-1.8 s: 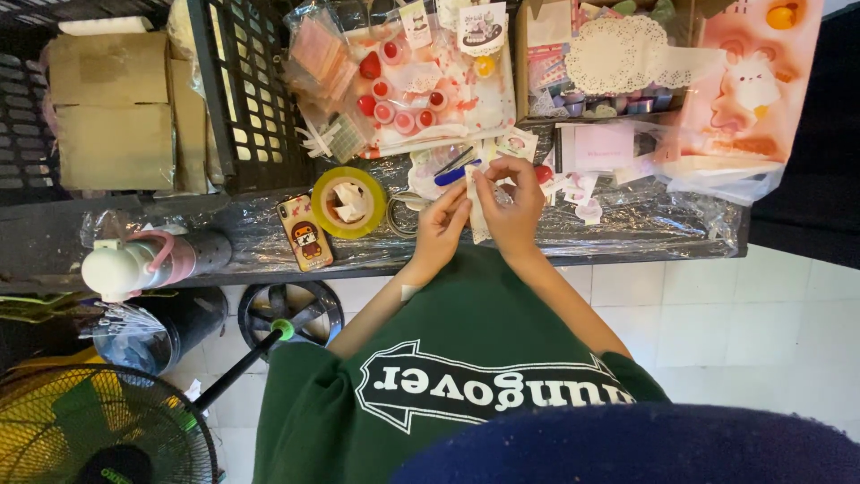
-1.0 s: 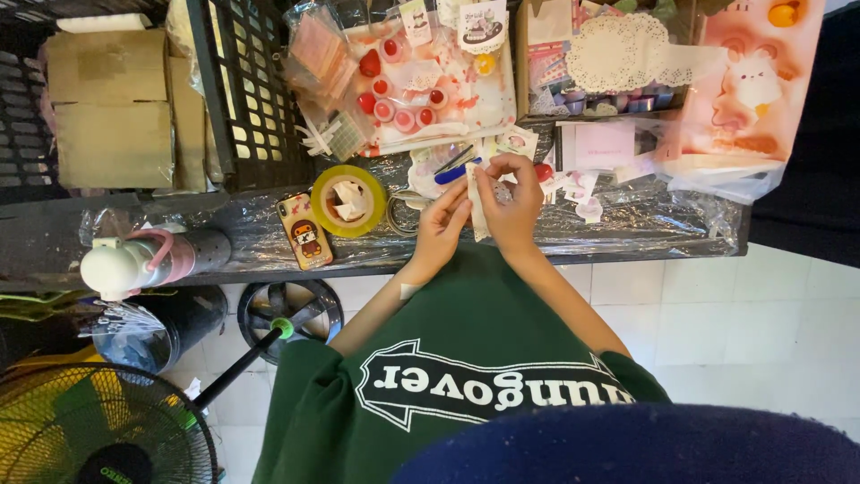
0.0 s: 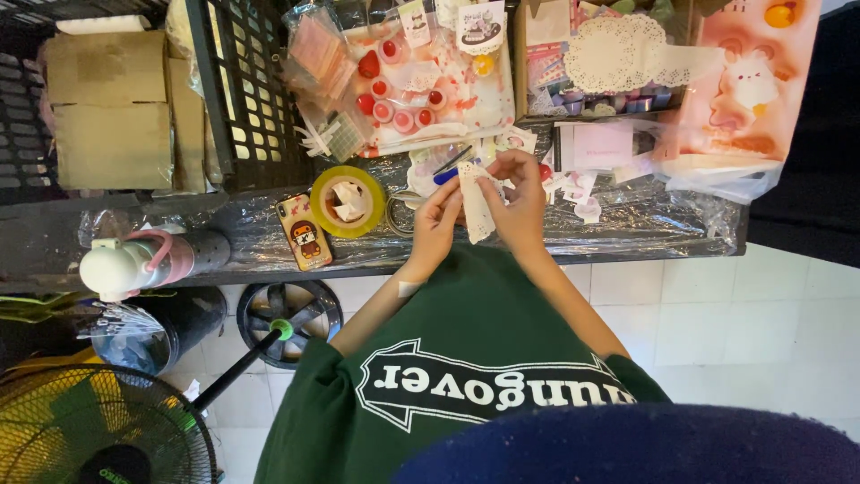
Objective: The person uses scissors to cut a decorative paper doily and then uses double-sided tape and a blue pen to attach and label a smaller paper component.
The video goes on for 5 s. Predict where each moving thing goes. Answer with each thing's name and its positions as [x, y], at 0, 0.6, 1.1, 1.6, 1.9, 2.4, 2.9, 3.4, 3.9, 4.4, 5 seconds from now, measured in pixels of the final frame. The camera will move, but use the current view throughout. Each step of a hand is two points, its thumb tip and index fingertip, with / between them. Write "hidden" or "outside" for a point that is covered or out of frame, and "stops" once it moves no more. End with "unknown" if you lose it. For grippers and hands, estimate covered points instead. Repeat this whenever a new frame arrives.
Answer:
white lace paper doily piece: [477, 202] [479, 203] [479, 203] [478, 201] [476, 200] [474, 199] [465, 193] [466, 191] [468, 189] [478, 177] [478, 170]
left hand: [458, 196]/[465, 177] [463, 198]/[467, 179] [462, 198]/[468, 182] [465, 200]/[466, 177] [463, 198]/[464, 178] [459, 196]/[461, 180] [446, 191]/[448, 175] [462, 199]/[451, 171] [472, 208]/[457, 174] [469, 219]/[452, 171] [448, 208]/[443, 191]
right hand: [480, 182]/[500, 159] [485, 181]/[501, 158] [485, 186]/[501, 160] [482, 182]/[501, 158] [482, 182]/[502, 158] [484, 180]/[504, 158] [493, 181]/[503, 169] [484, 190]/[509, 170] [477, 195]/[485, 173] [487, 178]/[494, 163] [460, 209]/[462, 194]

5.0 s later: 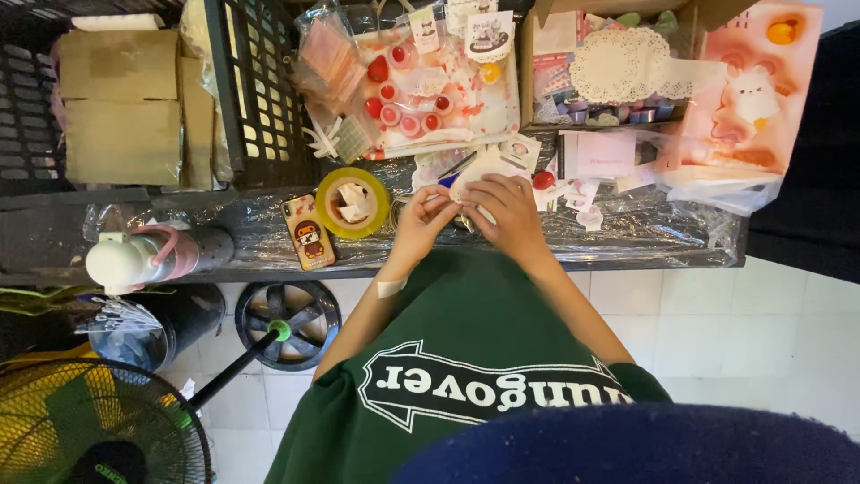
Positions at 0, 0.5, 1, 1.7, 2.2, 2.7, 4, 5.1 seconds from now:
white lace paper doily piece: [484, 172] [486, 175] [479, 197] [480, 200] [476, 199] [466, 199] [466, 193] [466, 191]
left hand: [453, 209]/[448, 192] [455, 204]/[454, 199] [454, 203]/[452, 202] [455, 206]/[454, 204] [455, 203]/[454, 202] [449, 201]/[449, 201] [463, 207]/[445, 195] [456, 209]/[453, 211]
right hand: [466, 210]/[468, 195] [464, 203]/[467, 195] [463, 202]/[466, 196] [463, 202]/[466, 198] [469, 197]/[469, 200] [475, 194]/[475, 194] [477, 188]/[480, 186] [473, 200]/[472, 204]

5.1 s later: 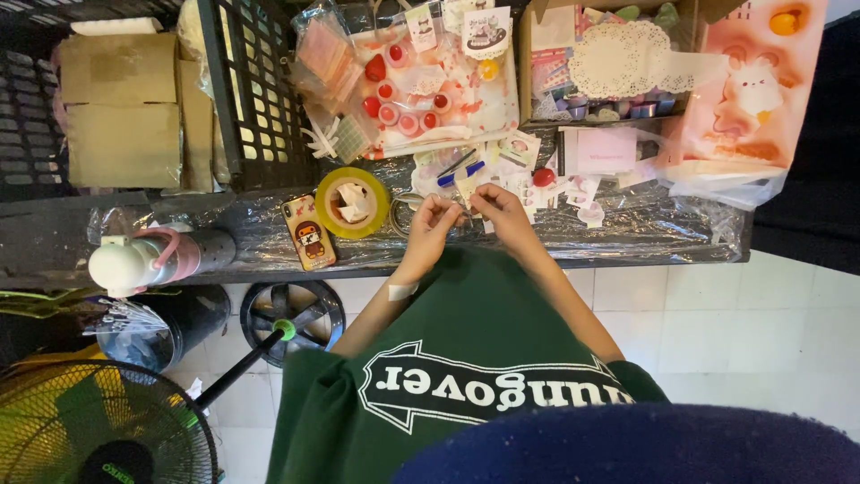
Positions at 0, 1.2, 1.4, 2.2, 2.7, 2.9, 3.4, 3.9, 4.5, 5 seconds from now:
white lace paper doily piece: [466, 190] [472, 200] [475, 202] [487, 202] [487, 200] [487, 200] [490, 200] stops
left hand: [456, 208]/[453, 210] [456, 210]/[461, 213] [456, 211]/[462, 214] [453, 215]/[455, 220] [448, 216]/[451, 219] [447, 217]/[446, 221] [442, 216]/[444, 225] [442, 217]/[443, 225] [439, 217]/[442, 224] [437, 218]/[434, 225]
right hand: [473, 199]/[472, 202] [477, 194]/[478, 203] [480, 193]/[483, 202] [492, 188]/[495, 198] [498, 187]/[499, 196] [499, 187]/[501, 195] [503, 184]/[506, 192] [508, 181]/[508, 187] [513, 179]/[513, 185] [514, 179]/[517, 187]

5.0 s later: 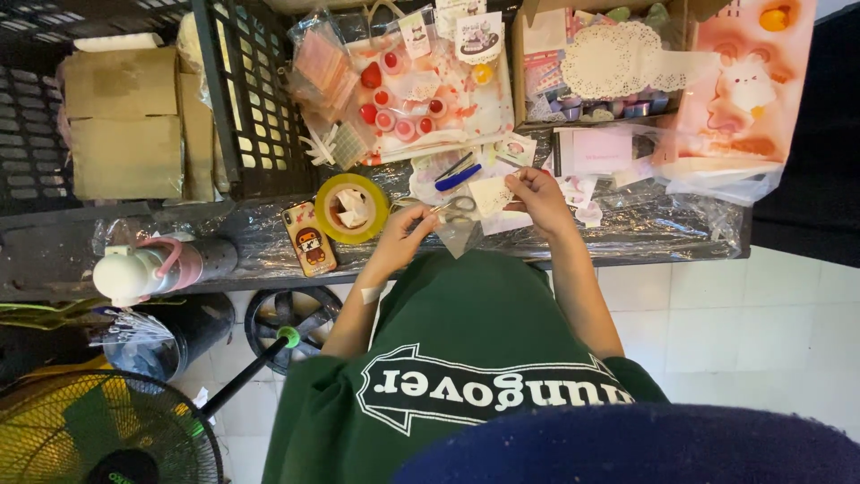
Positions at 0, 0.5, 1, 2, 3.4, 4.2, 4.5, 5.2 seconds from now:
white lace paper doily piece: [490, 195] [494, 189] [533, 170] [500, 185] [473, 215] [468, 211] stops
clear plastic backing film: [454, 233] [446, 229] [417, 209] [438, 209] [451, 206] [475, 243] stops
left hand: [434, 219]/[431, 226] [423, 217]/[425, 223] [389, 210]/[387, 218] [422, 213]/[423, 198] [441, 194]/[453, 189] stops
right hand: [510, 178]/[512, 186] [517, 171]/[517, 178] [548, 155]/[545, 161] [481, 197]/[495, 200] [464, 196]/[464, 191] [460, 189]/[466, 185] stops

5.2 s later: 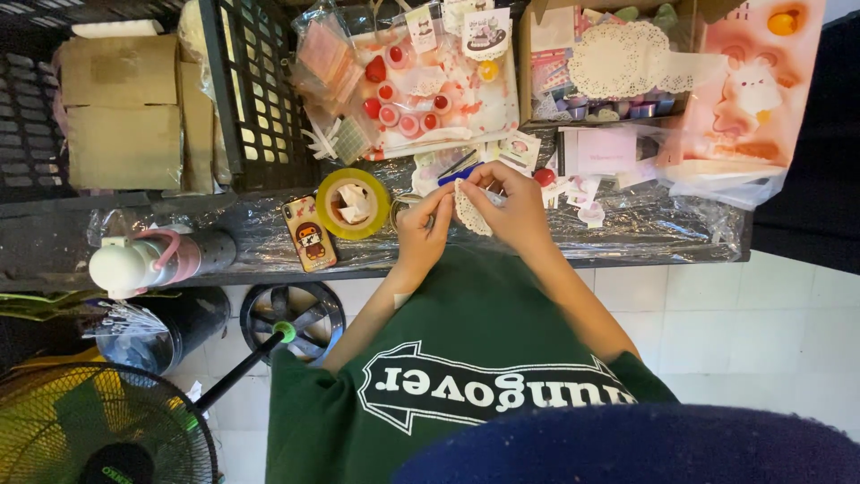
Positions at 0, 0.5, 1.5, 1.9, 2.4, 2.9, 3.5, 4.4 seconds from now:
left hand: [448, 197]/[454, 182] [449, 197]/[452, 182] [446, 205]/[451, 190] [459, 212]/[457, 191] [450, 200]/[453, 186] [443, 198]/[444, 183] stops
right hand: [464, 185]/[471, 184] [463, 185]/[471, 184] [459, 188]/[472, 183] [457, 188]/[471, 182] [458, 187]/[472, 179] [464, 192]/[477, 169] [474, 191]/[484, 175] [482, 201]/[481, 178]

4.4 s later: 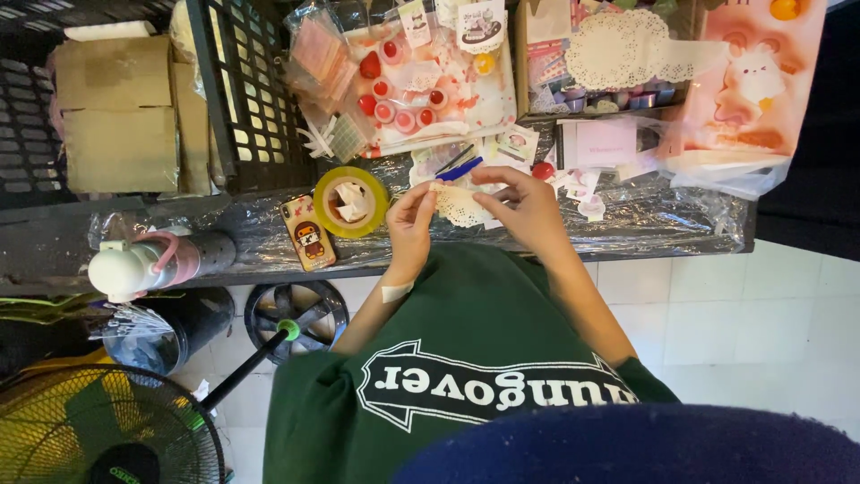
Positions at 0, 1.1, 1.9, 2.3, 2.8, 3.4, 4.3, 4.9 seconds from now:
white lace paper doily piece: [460, 203] [456, 199] [453, 195] [450, 192] [451, 188] [456, 187] [453, 185] [478, 178]
left hand: [432, 195]/[439, 183] [427, 194]/[433, 181] [417, 191]/[423, 176] [413, 188]/[417, 174] [427, 187]/[423, 170] [440, 193]/[425, 170] [430, 188]/[431, 170] [464, 221]/[479, 207]
right hand: [478, 198]/[477, 175] [480, 190]/[488, 173] [484, 192]/[497, 166] [486, 191]/[498, 160] [490, 183]/[494, 158] [470, 198]/[475, 166] [487, 174]/[474, 180] [504, 162]/[470, 165]

